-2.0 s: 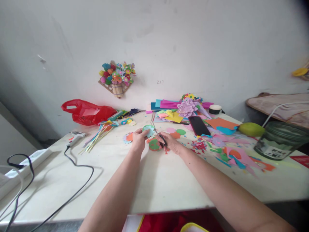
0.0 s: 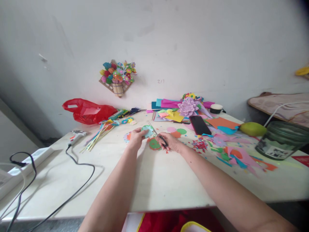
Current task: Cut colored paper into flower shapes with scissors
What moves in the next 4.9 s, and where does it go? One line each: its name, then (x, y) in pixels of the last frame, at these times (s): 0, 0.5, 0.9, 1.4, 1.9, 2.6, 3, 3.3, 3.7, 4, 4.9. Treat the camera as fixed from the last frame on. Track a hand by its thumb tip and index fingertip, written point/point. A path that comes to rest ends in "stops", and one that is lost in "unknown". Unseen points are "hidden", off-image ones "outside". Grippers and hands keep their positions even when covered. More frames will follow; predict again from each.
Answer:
left hand: (149, 130)/(147, 131) (148, 131)/(147, 131) (148, 132)/(147, 132) (148, 134)/(146, 134) stops
right hand: (154, 140)/(158, 141) (154, 140)/(159, 143) (155, 141)/(159, 143) (156, 142)/(161, 144) stops

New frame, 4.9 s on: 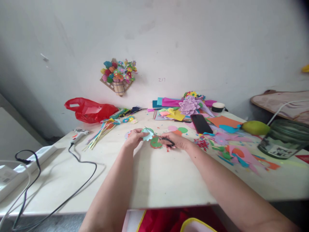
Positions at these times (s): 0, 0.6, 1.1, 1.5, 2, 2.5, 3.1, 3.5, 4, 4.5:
black-handled scissors: (159, 137) (160, 133) (160, 132) (160, 132) (160, 132) (158, 132) (159, 132) (159, 133) (159, 133) (162, 129)
light blue paper flower with green center: (148, 134) (150, 130) (152, 130) stops
left hand: (149, 134)/(148, 134) (152, 129)/(150, 130) (154, 127)/(151, 129) (154, 128)/(151, 129) (154, 128)/(152, 130) (154, 127)/(153, 131) (155, 127)/(153, 130) (155, 127)/(153, 130) (154, 127)/(152, 130) (153, 127)/(150, 129)
right hand: (158, 142)/(161, 144) (158, 138)/(161, 140) (158, 136)/(161, 138) (161, 136)/(162, 139) (157, 136)/(159, 138) (154, 135)/(157, 137) (154, 136)/(158, 137) (154, 136)/(157, 137) (155, 136)/(158, 136) (158, 132)/(161, 133)

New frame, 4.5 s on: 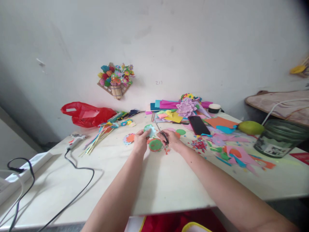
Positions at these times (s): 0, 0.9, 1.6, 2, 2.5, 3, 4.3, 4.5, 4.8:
right hand: (156, 135)/(159, 136) (157, 138)/(160, 142) (159, 141)/(159, 142) (159, 142)/(159, 142) (158, 141)/(158, 142) (157, 140)/(158, 141) (153, 137)/(156, 139) stops

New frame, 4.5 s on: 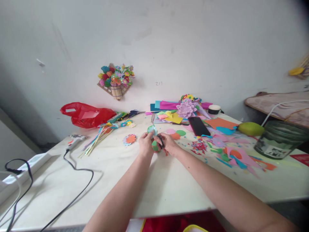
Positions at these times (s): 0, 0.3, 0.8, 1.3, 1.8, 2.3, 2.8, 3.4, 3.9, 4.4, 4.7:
black-handled scissors: (157, 136) (157, 136) (158, 135) (159, 134) (159, 134) (159, 134) (159, 135) (160, 134) (164, 131) stops
light blue paper flower with green center: (152, 131) (152, 131) (152, 131) (153, 132) (153, 132) (153, 132) (150, 133) (149, 135) (152, 137) (156, 141) (158, 144)
left hand: (155, 131)/(152, 134) (155, 131)/(152, 134) (154, 130)/(151, 133) (155, 131)/(152, 133) (155, 132)/(153, 133) (155, 131)/(152, 133) (152, 132)/(150, 132) (151, 134)/(148, 135) (154, 136)/(150, 139) (159, 141)/(154, 142) (161, 144)/(157, 145)
right hand: (152, 138)/(155, 140) (151, 139)/(155, 139) (155, 136)/(157, 139) (156, 136)/(158, 140) (156, 136)/(159, 139) (156, 137)/(158, 139) (156, 139)/(159, 140) (157, 139)/(158, 138) (159, 137)/(160, 132) stops

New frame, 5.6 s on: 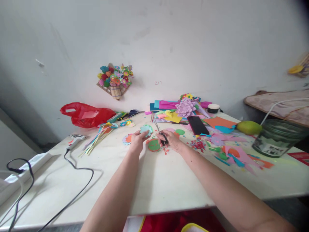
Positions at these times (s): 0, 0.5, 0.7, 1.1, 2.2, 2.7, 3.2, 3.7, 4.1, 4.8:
black-handled scissors: (159, 132) (156, 136) (156, 136) (156, 136) (156, 136) stops
right hand: (155, 135)/(158, 137) (151, 139)/(155, 142) (152, 139)/(155, 141) (152, 137)/(155, 141) (151, 140)/(155, 141) (152, 142)/(155, 142) (152, 142)/(157, 144) stops

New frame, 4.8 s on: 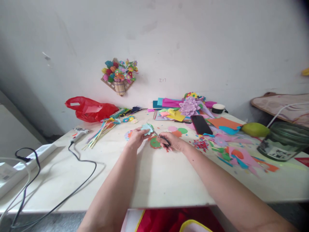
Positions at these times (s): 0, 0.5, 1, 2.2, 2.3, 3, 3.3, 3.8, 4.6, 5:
right hand: (156, 139)/(158, 142) (156, 141)/(159, 143) (156, 141)/(159, 144) (156, 138)/(159, 139) (157, 138)/(159, 139) (159, 141)/(160, 142) (158, 141)/(159, 141) (157, 136)/(158, 138) (156, 133)/(157, 136) (155, 133)/(156, 136)

